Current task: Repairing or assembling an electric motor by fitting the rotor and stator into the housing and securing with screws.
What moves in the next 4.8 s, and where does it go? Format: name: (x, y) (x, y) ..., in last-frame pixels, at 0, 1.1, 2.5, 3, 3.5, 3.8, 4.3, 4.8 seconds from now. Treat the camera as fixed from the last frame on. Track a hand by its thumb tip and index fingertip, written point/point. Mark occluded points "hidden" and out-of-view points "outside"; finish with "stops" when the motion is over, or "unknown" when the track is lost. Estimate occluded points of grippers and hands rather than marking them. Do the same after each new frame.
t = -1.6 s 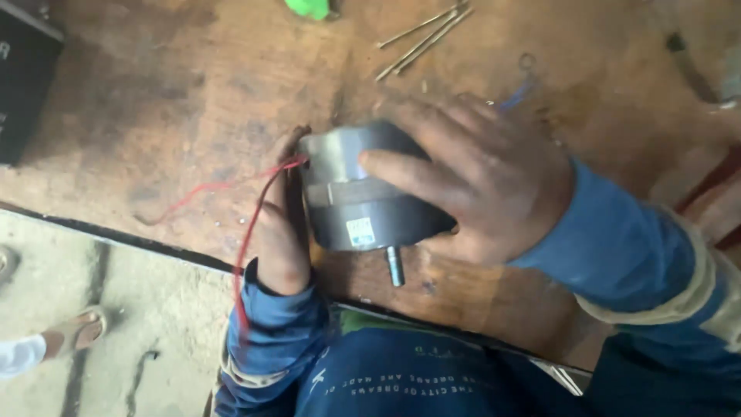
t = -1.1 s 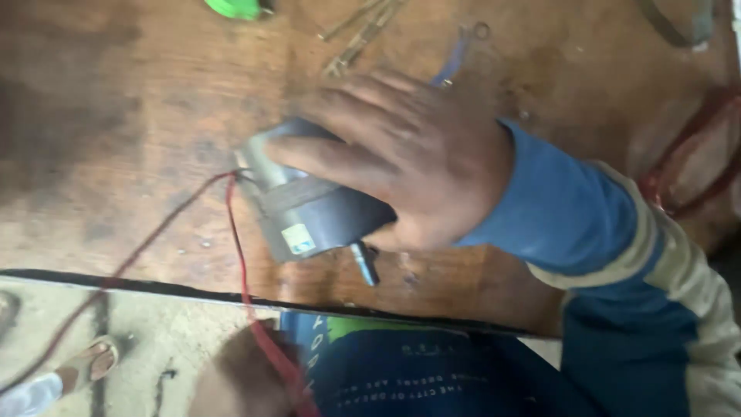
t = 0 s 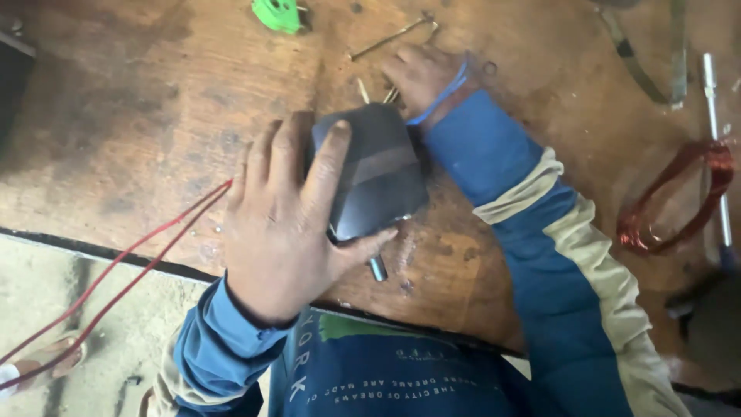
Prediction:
black electric motor with red wires: (365, 171) (378, 139) (403, 171) (395, 164) (387, 164) (395, 163) (385, 152) (366, 136)
long brass bolt: (393, 94) hidden (429, 238) (414, 230) (414, 226) (409, 216) hidden hidden
left hand: (389, 230)/(337, 122) (391, 189)/(353, 102) (401, 176)/(397, 119) (382, 172)/(389, 90) (369, 175)/(377, 87) (378, 177)/(375, 95) (369, 157)/(362, 74) (400, 152)/(358, 53)
right hand: (381, 106)/(389, 73) (485, 219)/(471, 197) (434, 285)/(431, 276) (412, 273)/(400, 265) (412, 273)/(413, 258) (409, 268)/(404, 245) (411, 215)/(435, 182) (395, 186)/(432, 130)

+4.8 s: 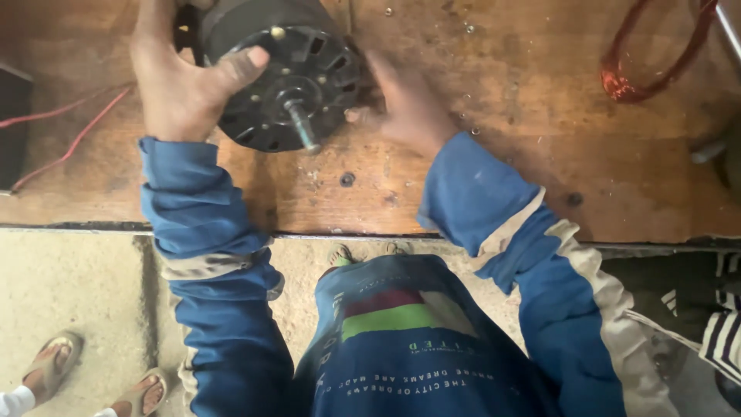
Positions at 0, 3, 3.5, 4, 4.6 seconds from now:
black electric motor with red wires: (281, 70) hidden hidden hidden (276, 111)
long brass bolt: (350, 16) (333, 169) (333, 168) (337, 170) (338, 163)
right hand: (352, 118)/(370, 51) (359, 185)/(347, 171) (371, 182)/(351, 172) (388, 186)/(356, 180) (386, 187)/(357, 185)

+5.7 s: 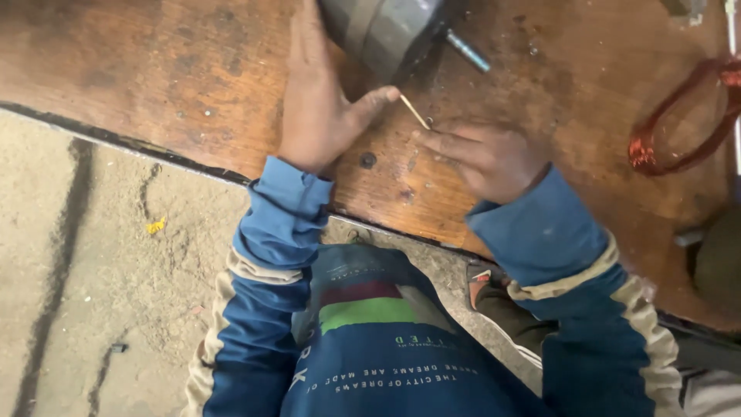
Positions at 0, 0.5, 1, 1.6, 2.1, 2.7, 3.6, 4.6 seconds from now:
black electric motor with red wires: (388, 30) (381, 26) (385, 30) (390, 33) (391, 26) (408, 27) (412, 28) (415, 22)
long brass bolt: (416, 112) (416, 123) (433, 123) (414, 115) (420, 125) (522, 146) stops
left hand: (395, 91)/outside (399, 83)/outside (404, 90)/outside (393, 105)/outside (391, 99)/outside (410, 96)/outside (396, 70)/outside (383, 61)/outside
right hand: (450, 152)/(417, 132) (449, 159)/(417, 143) (477, 151)/(435, 142) (452, 153)/(414, 137) (452, 180)/(431, 168) (525, 143)/(552, 76) (452, 75)/outside (463, 31)/outside

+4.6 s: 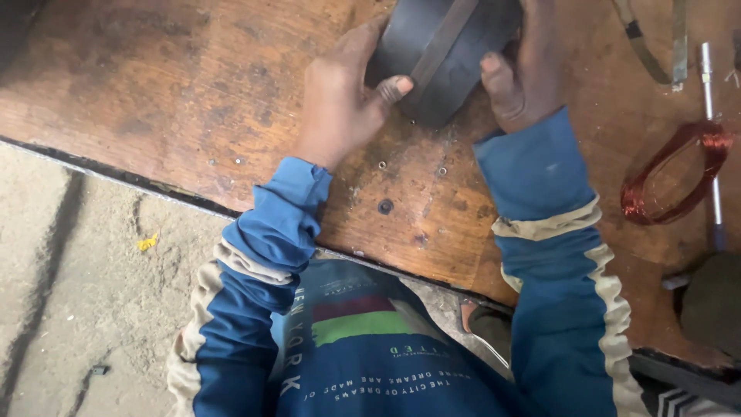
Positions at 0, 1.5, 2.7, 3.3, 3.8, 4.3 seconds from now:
black electric motor with red wires: (442, 52) (391, 90) (424, 84) (373, 103) (364, 107) (368, 107)
long brass bolt: hidden outside hidden hidden (426, 171) (426, 166)
left hand: (410, 83)/(387, 15) (387, 185)/(312, 91) (413, 163)/(347, 50) (373, 163)/(299, 72) (371, 150)/(313, 69) (376, 152)/(312, 72)
right hand: (487, 62)/outside (618, 228)/(622, 219) unknown

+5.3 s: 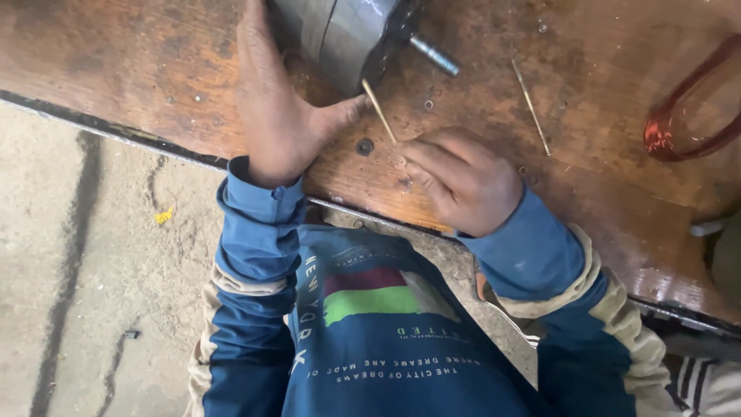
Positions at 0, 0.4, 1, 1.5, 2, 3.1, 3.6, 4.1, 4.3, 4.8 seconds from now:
black electric motor with red wires: (342, 37) (338, 24) (378, 18) (383, 12) (372, 22) (391, 15) (392, 15) (391, 18) (396, 19) (355, 7)
long brass bolt: (381, 112) (488, 135) (601, 14) (601, 14) (601, 14) (601, 14) (601, 14) (601, 14) (601, 14) hidden
left hand: (373, 101)/outside (370, 101)/outside (345, 112)/outside (343, 76)/outside (292, 83)/(295, 37) (342, 95)/outside (360, 80)/outside (359, 64)/(317, 1) (366, 65)/outside (404, 93)/outside
right hand: (423, 169)/(401, 143) (509, 157)/(508, 149) (409, 102)/outside (423, 107)/outside (403, 106)/outside (420, 105)/outside (413, 112)/outside (412, 114)/outside (403, 108)/outside outside

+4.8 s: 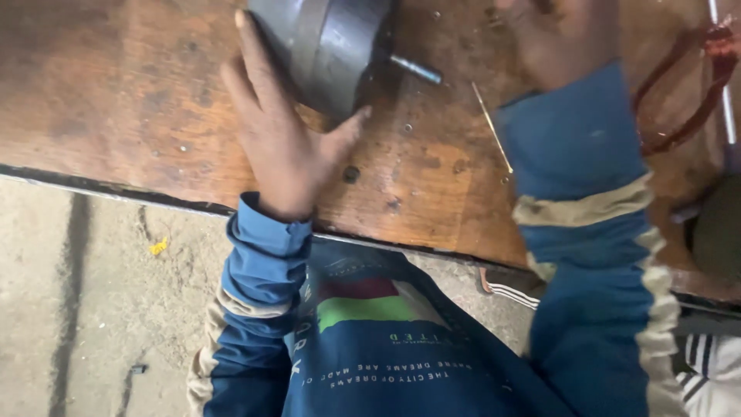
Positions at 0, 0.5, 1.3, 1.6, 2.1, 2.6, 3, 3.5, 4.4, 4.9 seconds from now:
black electric motor with red wires: (322, 49) (322, 52) (316, 70) (318, 71) (324, 73) (326, 76) (328, 78) (335, 76) stops
left hand: (373, 118)/(240, 40) (371, 122)/(235, 47) (360, 116)/(239, 43) (353, 120)/(242, 45) (353, 122)/(246, 48) (358, 120)/(250, 50) (367, 120)/(252, 50) (365, 123)/(253, 49) (370, 122)/(267, 53) (366, 121)/(263, 48)
right hand: (507, 9)/outside (481, 43)/(489, 19) (446, 149)/(445, 132) (439, 145)/(441, 133) (439, 157)/(442, 142) (420, 153)/(422, 134) (403, 147)/(397, 134) (400, 148)/(398, 141) (418, 157)/(412, 136) (389, 118)/(385, 109)

